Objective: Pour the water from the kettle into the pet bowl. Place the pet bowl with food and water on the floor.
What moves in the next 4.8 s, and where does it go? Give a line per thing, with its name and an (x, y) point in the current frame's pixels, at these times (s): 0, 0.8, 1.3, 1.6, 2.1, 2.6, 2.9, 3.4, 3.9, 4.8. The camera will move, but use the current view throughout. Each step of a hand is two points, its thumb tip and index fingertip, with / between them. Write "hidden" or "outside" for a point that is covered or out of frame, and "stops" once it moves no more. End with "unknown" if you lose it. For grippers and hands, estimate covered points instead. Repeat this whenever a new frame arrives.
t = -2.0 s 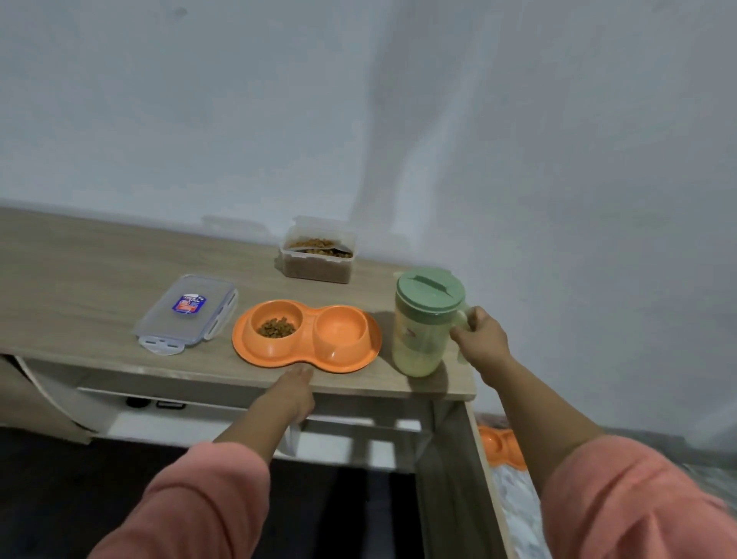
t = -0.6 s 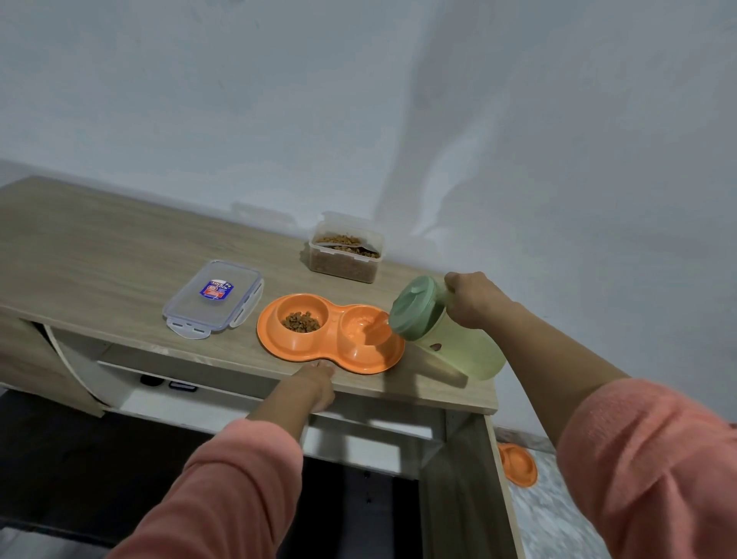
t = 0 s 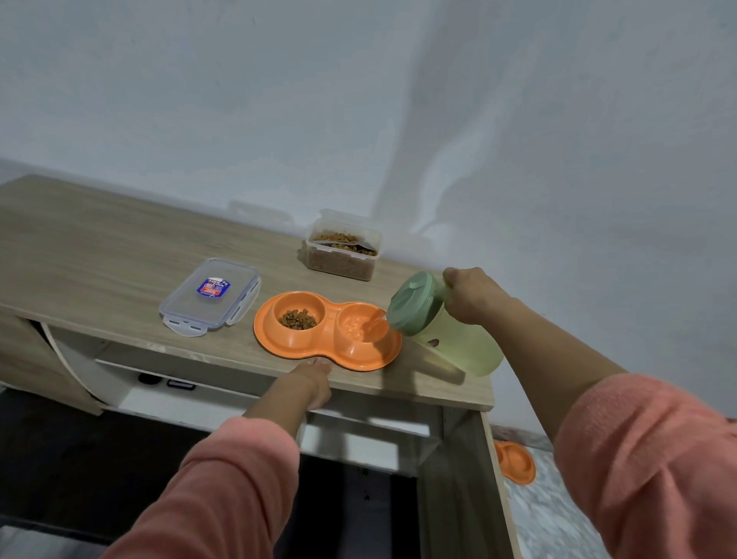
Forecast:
orange double pet bowl: (328, 331) (328, 331) (328, 331) (328, 331) (328, 331) (327, 330) (324, 334) (361, 386) (533, 531) outside
left hand: (313, 386)/(324, 355) (314, 382)/(327, 352) (318, 383)/(328, 356) (311, 391)/(318, 370) (278, 338)/(275, 352) (277, 312)/(254, 320) (281, 312)/(263, 327) (314, 342)/(293, 342) (468, 457)/(432, 439) (660, 481)/(606, 468)
right hand: (446, 293)/(451, 292) (472, 302)/(475, 303) (494, 336)/(495, 332) (488, 339)/(515, 328) (455, 365)/(459, 380) (371, 329)/(386, 355) (363, 343)/(378, 369) (398, 417)/(421, 461) outside outside

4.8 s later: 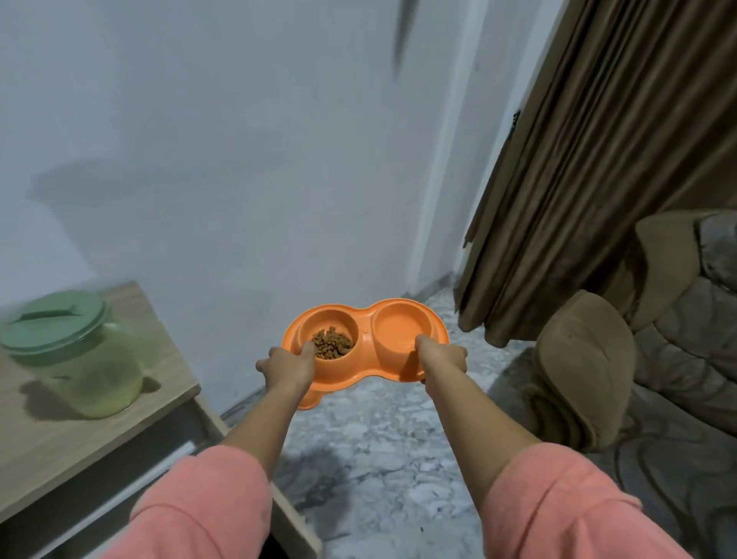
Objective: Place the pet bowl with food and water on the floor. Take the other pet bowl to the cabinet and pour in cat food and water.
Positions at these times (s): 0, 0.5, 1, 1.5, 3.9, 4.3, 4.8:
orange double pet bowl: (365, 343) (366, 305) (336, 300) (290, 335) hidden (265, 416) (265, 416)
orange double pet bowl: (309, 400) (309, 400) (309, 400) hidden hidden (315, 387) (317, 376)
left hand: (305, 344)/(285, 360) (316, 312)/(306, 332) (308, 316)/(286, 331) (271, 351)/(264, 377) unknown
right hand: (416, 341)/(443, 353) (403, 297)/(417, 307) (366, 290)/(375, 298) (315, 324)/(326, 327) unknown

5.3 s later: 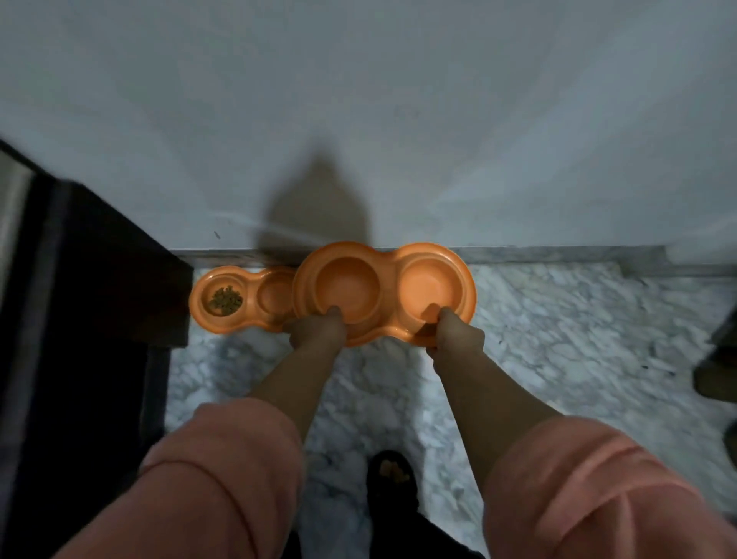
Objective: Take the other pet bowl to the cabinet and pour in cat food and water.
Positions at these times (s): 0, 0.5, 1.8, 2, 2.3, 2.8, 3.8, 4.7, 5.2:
orange double pet bowl: (385, 293) (479, 321) hidden hidden hidden hidden hidden hidden hidden
left hand: (334, 307)/(293, 326) (150, 377)/(17, 365) unknown
right hand: (435, 310)/(448, 326) outside unknown

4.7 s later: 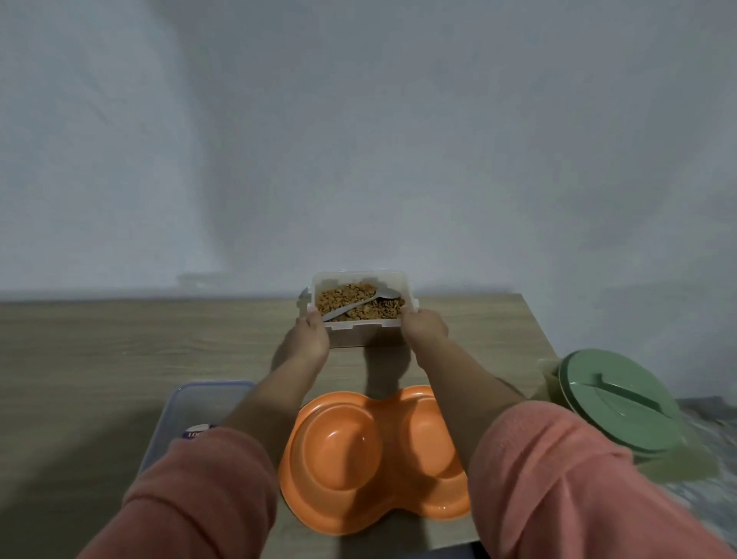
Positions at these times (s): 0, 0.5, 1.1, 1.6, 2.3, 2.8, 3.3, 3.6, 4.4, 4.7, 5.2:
clear container of cat food: (362, 308) (361, 310) (268, 406) (257, 438) (241, 427) (242, 432) (228, 454) (245, 456) (221, 500) (231, 508) (275, 511)
metal spoon: (360, 303) (360, 303) (360, 303) (258, 407) (364, 323) (363, 352) (346, 348) (343, 346) (366, 373) (361, 349) (302, 375)
left hand: (306, 304)/(312, 318) (296, 306)/(298, 304) (177, 409)/(231, 391) (135, 448)/(193, 419) (123, 449)/(145, 407) (128, 458)/(133, 422) (102, 515)/(114, 458) (142, 528)/(124, 495) outside outside outside
right hand: (408, 304)/(411, 321) (420, 312)/(416, 332) (345, 383)/(362, 346) (188, 518)/(163, 499) (400, 363)/(372, 360) (410, 409)/(368, 418) (411, 407)/(378, 407) (430, 400)/(399, 410) (451, 404)/(423, 418) (477, 401)/(445, 401) (408, 421)/(375, 424)

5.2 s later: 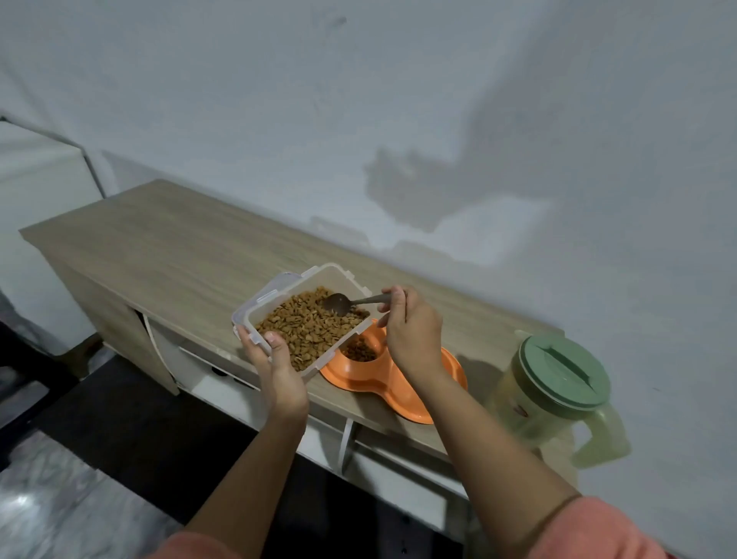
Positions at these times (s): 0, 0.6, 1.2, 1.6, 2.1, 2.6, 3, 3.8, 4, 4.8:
clear container of cat food: (311, 323) (306, 325) (295, 325) (278, 322) (285, 322) (298, 327) (297, 329) (290, 326) (280, 322) (283, 324)
metal spoon: (357, 302) (365, 317) (364, 305) (394, 313) (388, 301) (348, 303) (360, 315) (374, 301) (394, 302) (328, 285)
left hand: (267, 327)/(237, 321) (263, 330)/(234, 325) (251, 337)/(227, 335) (234, 334)/(207, 336) (242, 332)/(216, 333) (255, 337)/(225, 329) (256, 336)/(226, 329) (246, 333)/(221, 331) (237, 334)/(209, 332) (238, 333)/(213, 333)
right hand: (397, 284)/(381, 288) (411, 311)/(391, 317) (427, 311)/(409, 311) (451, 318)/(428, 321) (420, 302)/(405, 300) (370, 301)/(359, 301) (394, 299)/(373, 310) (432, 312)/(416, 310) (451, 312)/(431, 309) (346, 302)/(333, 292)

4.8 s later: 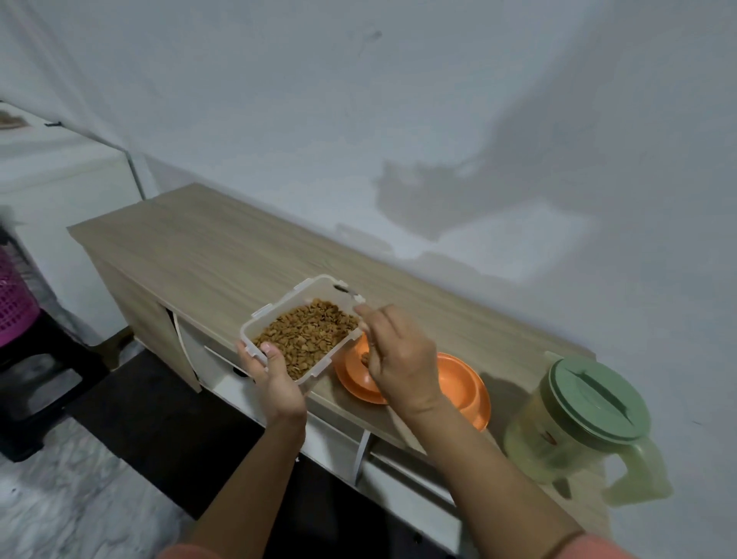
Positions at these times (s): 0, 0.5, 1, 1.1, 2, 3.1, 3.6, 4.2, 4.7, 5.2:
green lidded plastic pitcher: (578, 420) (578, 420) (578, 420) (578, 420) (578, 420) (578, 420) (578, 420) (568, 426) (549, 420) (545, 417)
clear container of cat food: (305, 331) (314, 328) (344, 318) (370, 310) (437, 293) stops
metal spoon: (351, 294) (321, 330) (442, 285) stops
left hand: (262, 338)/(238, 336) (266, 335)/(249, 327) (296, 302)/(304, 297) (330, 284)/(338, 286) (411, 269)/(406, 258) (400, 246)/(403, 255) (423, 290)/(427, 282) (401, 446)/(400, 429) (387, 453)/(398, 413) (382, 455)/(395, 413)
right hand: (370, 314)/(358, 303) (315, 363)/(301, 335) (399, 310)/(385, 327) (425, 310)/(405, 326) (477, 307)/(470, 318) (481, 283)/(498, 296) (527, 298)/(546, 293) (622, 462)/(657, 451) (604, 440)/(615, 433) (577, 399)/(579, 383)

